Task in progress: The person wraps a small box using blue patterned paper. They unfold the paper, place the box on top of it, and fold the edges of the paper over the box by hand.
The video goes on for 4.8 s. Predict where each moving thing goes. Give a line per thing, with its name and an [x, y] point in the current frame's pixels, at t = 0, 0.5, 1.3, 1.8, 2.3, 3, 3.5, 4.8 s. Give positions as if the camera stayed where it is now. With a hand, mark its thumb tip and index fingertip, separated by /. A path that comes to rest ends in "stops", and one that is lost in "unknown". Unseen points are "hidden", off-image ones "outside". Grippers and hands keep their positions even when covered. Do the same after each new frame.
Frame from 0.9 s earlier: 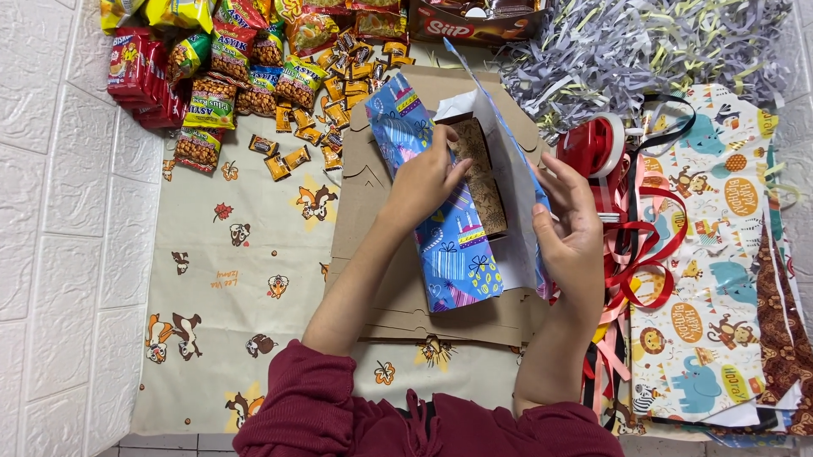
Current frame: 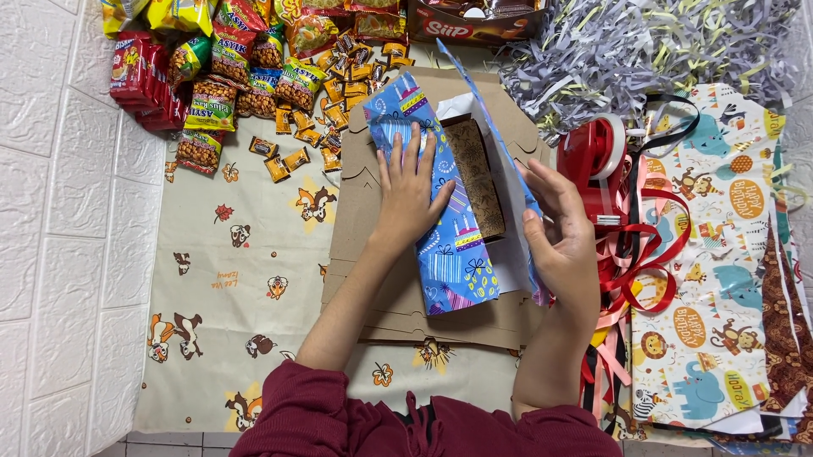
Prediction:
left hand: [454, 181]/[434, 136] [446, 195]/[426, 144] [377, 95]/[382, 110] [387, 89]/[390, 93] [407, 190]/[404, 210] [401, 198]/[404, 210] [406, 197]/[407, 211] [405, 213]/[395, 201]
right hand: [529, 211]/[534, 163] [452, 234]/[433, 190] [419, 245]/[411, 215] [419, 241]/[410, 215] [416, 245]/[409, 218] [501, 210]/[501, 185] [483, 211]/[491, 180] [414, 235]/[415, 209]

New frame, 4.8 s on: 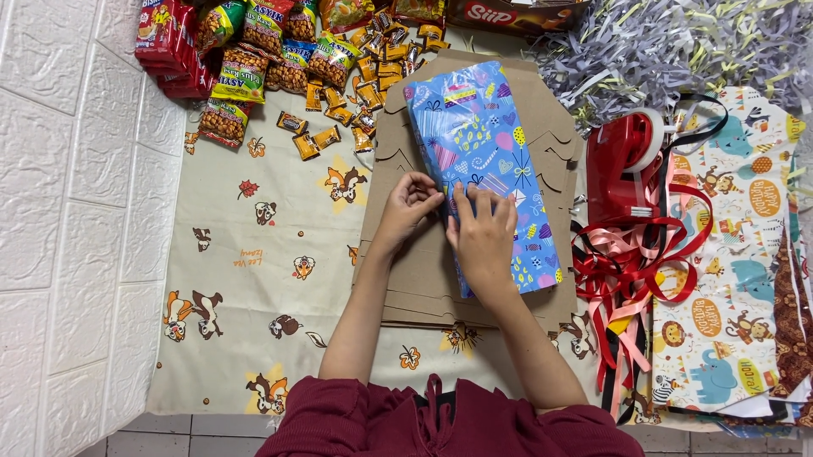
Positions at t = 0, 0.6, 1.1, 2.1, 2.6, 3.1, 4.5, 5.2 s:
blue patterned wrapping paper: [484, 175] [452, 182] [436, 187] [448, 173] [449, 171] [452, 171] [457, 172] [464, 169]
left hand: [444, 194]/[433, 182] [341, 161]/[327, 159] [425, 201]/[447, 188] [462, 214]/[461, 184] [456, 215]/[454, 179] [451, 217]/[451, 178] [452, 212]/[459, 178] [480, 194]/[484, 160]
right hand: [453, 216]/[457, 190] [453, 237]/[434, 214] [460, 228]/[435, 223] [489, 208]/[504, 178] [488, 209]/[504, 178] [487, 208]/[504, 180] [497, 203]/[519, 178] [507, 200]/[527, 175]

